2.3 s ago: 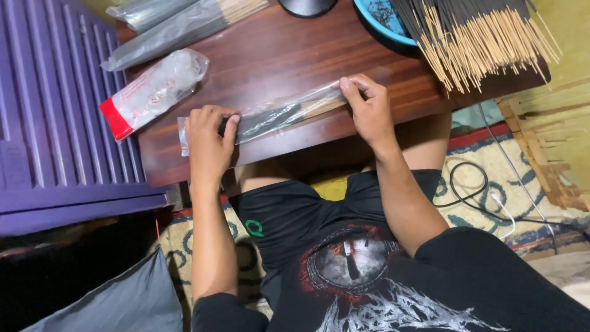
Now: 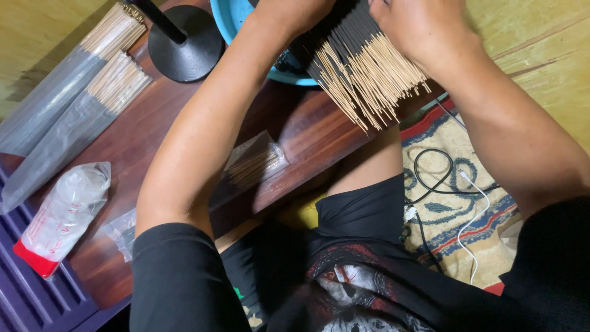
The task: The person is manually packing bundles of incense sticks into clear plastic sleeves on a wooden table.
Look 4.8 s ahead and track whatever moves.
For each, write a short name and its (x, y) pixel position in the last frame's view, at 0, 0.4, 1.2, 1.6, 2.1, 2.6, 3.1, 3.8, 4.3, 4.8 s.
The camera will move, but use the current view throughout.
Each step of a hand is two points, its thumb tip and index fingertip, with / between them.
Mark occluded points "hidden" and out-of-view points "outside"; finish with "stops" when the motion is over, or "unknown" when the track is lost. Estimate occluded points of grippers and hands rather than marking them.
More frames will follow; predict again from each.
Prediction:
black incense stick: hidden hidden (250, 200) (271, 191) (279, 164) (285, 169) (254, 164) (276, 178) (270, 174) (270, 172)

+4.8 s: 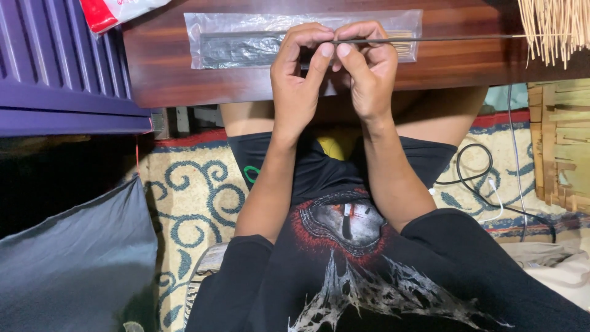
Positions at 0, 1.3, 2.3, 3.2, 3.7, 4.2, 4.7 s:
black incense stick: (446, 39) (441, 39) (429, 48) (397, 55) (392, 50) (378, 48) (359, 51)
left hand: (332, 49)/(332, 40) (334, 53)/(335, 42) (335, 62)/(332, 47) (335, 60)/(336, 48) (338, 62)/(338, 45) (330, 57)/(330, 47) (332, 57)/(332, 48)
right hand: (342, 50)/(342, 36) (345, 54)/(346, 38) (354, 57)/(359, 45) (348, 59)/(349, 50) (356, 56)/(359, 47) stops

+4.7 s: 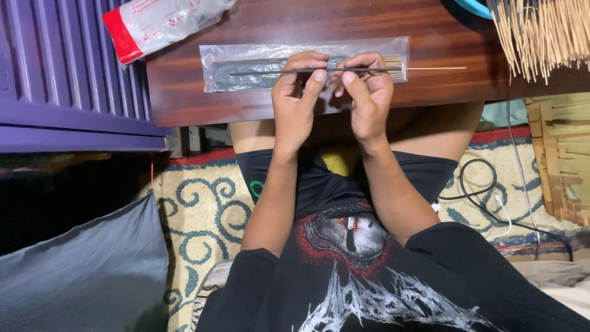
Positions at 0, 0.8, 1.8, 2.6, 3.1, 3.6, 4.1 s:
black incense stick: (348, 70) (327, 71) (313, 76) (311, 81) (306, 76) (313, 80) (311, 81)
left hand: (324, 76)/(324, 67) (334, 79)/(333, 70) (334, 82)/(332, 74) (335, 82)/(333, 78) (331, 80)/(326, 78) (333, 81)/(327, 79) (337, 81)/(328, 73)
right hand: (347, 77)/(350, 64) (346, 72)/(345, 68) (343, 75)/(342, 71) (338, 76)/(334, 76) (344, 75)/(340, 75) stops

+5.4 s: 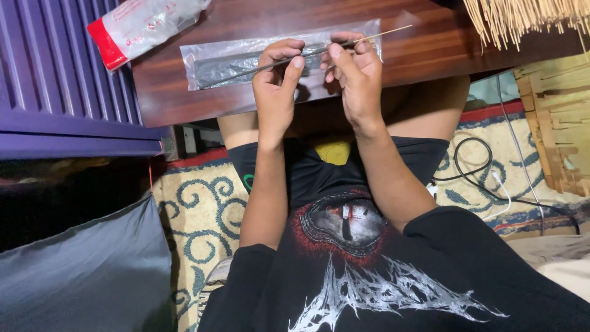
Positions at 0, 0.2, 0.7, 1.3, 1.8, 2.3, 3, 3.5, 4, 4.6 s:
black incense stick: (307, 55) (309, 55) (324, 51) (442, 34) (500, 54) (496, 66) (433, 42) (345, 42) (321, 51) hidden
left hand: (301, 62)/(298, 55) (301, 63)/(296, 50) (287, 64)/(289, 57) (303, 58)/(302, 38) (319, 46)/(318, 40) (313, 45)/(312, 42) (320, 46)/(318, 43) (314, 46)/(313, 42) (312, 45)/(312, 41) (306, 45)/(306, 41)
right hand: (335, 51)/(334, 38) (346, 45)/(348, 34) (360, 41)/(368, 24) (503, 40)/(516, 25) (575, 69)/(584, 59) (565, 71)/(577, 63) (474, 42)/(485, 38) (387, 36)/(397, 19) (405, 31)/(403, 16) (375, 44)/(390, 14)

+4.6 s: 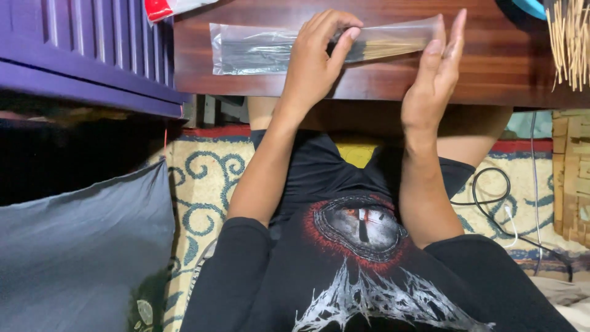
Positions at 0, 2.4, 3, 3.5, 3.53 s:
clear plastic sleeve of incense sticks: (326, 47) (411, 1) (354, 43) (346, 54) (346, 54)
left hand: (356, 33)/(357, 27) (323, 45)/(330, 39) (272, 27)/(277, 20) (282, 34)/(277, 24) (282, 34)/(277, 24)

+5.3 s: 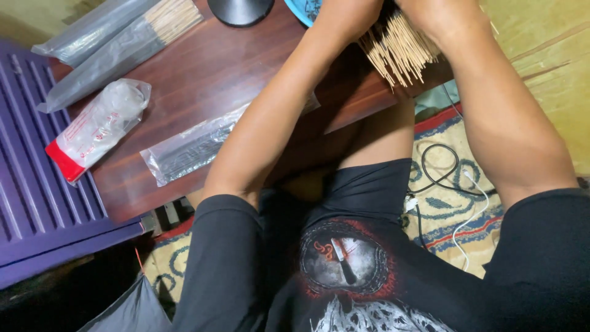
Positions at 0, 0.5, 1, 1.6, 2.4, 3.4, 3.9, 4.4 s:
black incense stick: hidden hidden hidden hidden (442, 100) (310, 125) (298, 111) (307, 116)

